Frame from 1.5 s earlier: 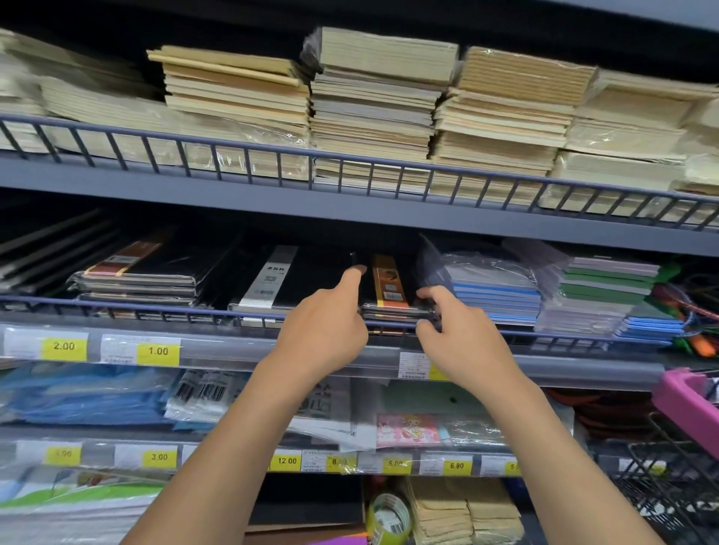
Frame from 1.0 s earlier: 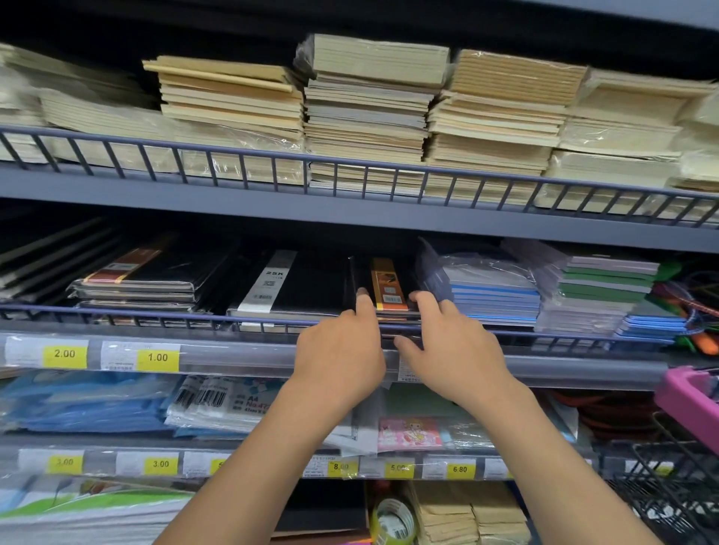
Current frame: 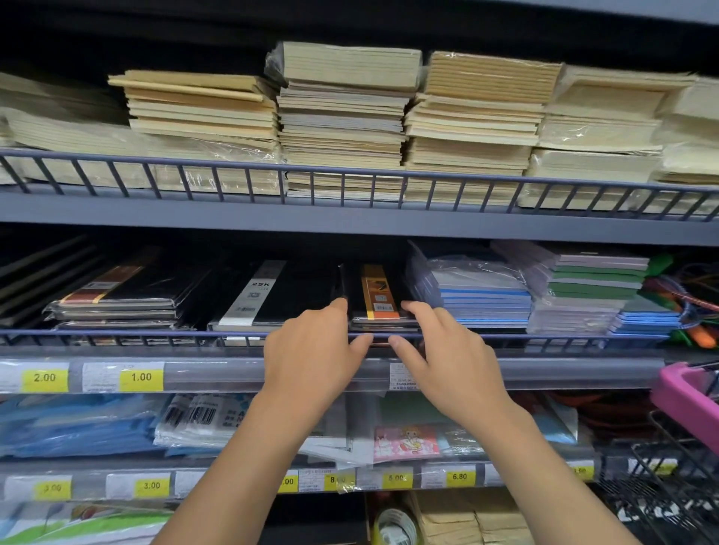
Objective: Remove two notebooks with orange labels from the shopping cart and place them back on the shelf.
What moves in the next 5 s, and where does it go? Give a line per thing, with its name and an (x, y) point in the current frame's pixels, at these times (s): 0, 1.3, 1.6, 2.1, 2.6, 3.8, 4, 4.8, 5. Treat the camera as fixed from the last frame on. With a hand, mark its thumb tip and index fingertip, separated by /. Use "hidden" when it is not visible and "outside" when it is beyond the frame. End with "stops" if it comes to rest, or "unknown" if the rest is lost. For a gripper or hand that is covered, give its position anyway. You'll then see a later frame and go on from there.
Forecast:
left hand: (369, 324)/(345, 306) (358, 320)/(347, 310) (356, 320)/(347, 314) (354, 323)/(346, 313) (248, 333)/(273, 303) (222, 374)/(248, 324) (209, 368)/(241, 321) (219, 381)/(226, 327) (221, 378)/(227, 326)
right hand: (394, 332)/(403, 300) (411, 324)/(411, 317) (412, 325)/(411, 317) (410, 325)/(413, 316) (403, 324)/(407, 303) (285, 338)/(317, 297) (283, 342)/(312, 303) (361, 320)/(356, 313) (348, 322)/(389, 303)

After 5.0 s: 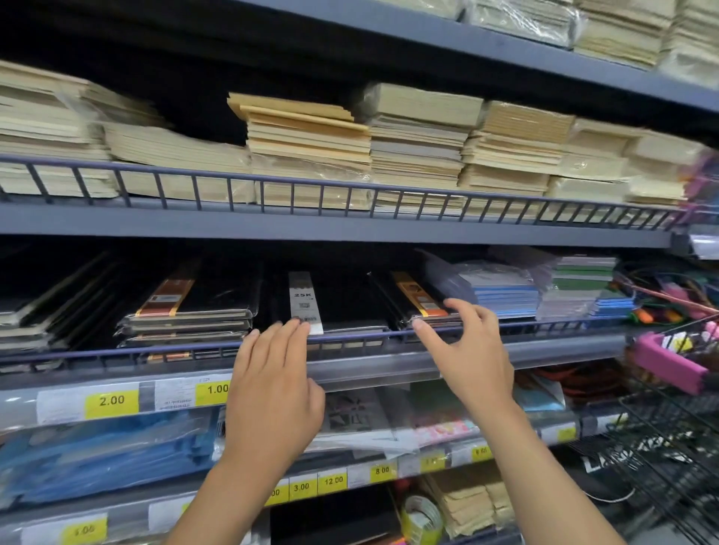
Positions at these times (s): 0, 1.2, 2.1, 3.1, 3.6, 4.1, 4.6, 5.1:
left hand: (304, 380)/(298, 332) (123, 345)/(109, 308) (115, 346)/(111, 306) (145, 335)/(124, 305) (145, 331)/(143, 314) (145, 319)/(139, 301) (162, 333)/(148, 302) (156, 334)/(148, 302)
right hand: (418, 319)/(443, 302) (256, 332)/(264, 290) (248, 331)/(267, 286) (247, 316)/(261, 295) (232, 312)/(255, 302) (234, 313)/(250, 292) (239, 318)/(259, 290) (244, 325)/(270, 293)

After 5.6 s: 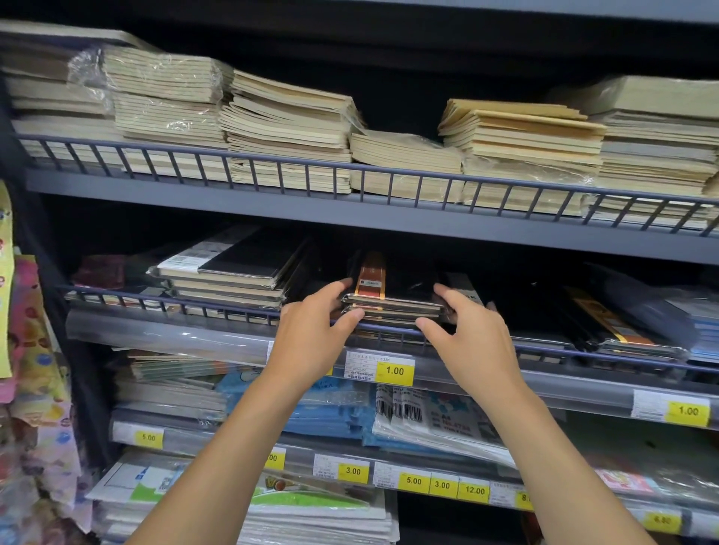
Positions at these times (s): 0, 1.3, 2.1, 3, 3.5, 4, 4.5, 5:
left hand: (360, 306)/(347, 274) (355, 312)/(340, 287) (350, 308)/(345, 291) (162, 283)/(167, 257) (183, 294)/(179, 250) (186, 283)/(182, 246) (174, 295)/(168, 256) (178, 291)/(185, 276)
right hand: (422, 313)/(439, 281) (429, 312)/(432, 290) (432, 309)/(436, 294) (246, 284)/(257, 251) (243, 298)/(260, 250) (253, 290)/(265, 246) (250, 298)/(267, 247) (250, 299)/(286, 250)

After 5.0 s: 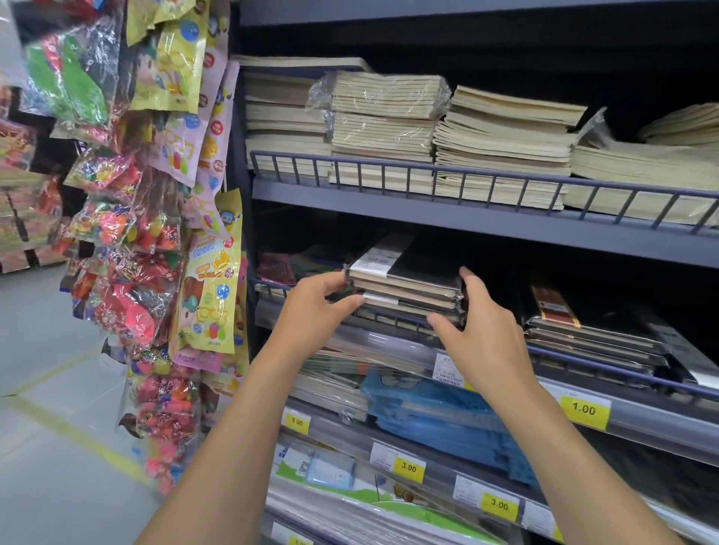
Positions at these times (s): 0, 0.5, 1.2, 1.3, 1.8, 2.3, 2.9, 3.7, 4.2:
stack of large black notebooks with white labels: (409, 272) (411, 272) (413, 269) (412, 268) (412, 269) (415, 271) (414, 270) (424, 277) (424, 277)
left hand: (363, 295)/(366, 280) (356, 294)/(359, 279) (361, 289)/(361, 253) (362, 288)/(363, 252) (361, 296)/(364, 253) (361, 297)/(364, 257) (360, 294)/(358, 255) (415, 313)/(427, 264) (412, 343)/(427, 282)
right hand: (431, 310)/(467, 263) (436, 305)/(466, 263) (439, 295)/(462, 262) (439, 294)/(462, 261) (434, 302)/(466, 260) (438, 303)/(468, 262) (438, 304)/(466, 262) (620, 364)/(639, 321) (632, 404)/(642, 335)

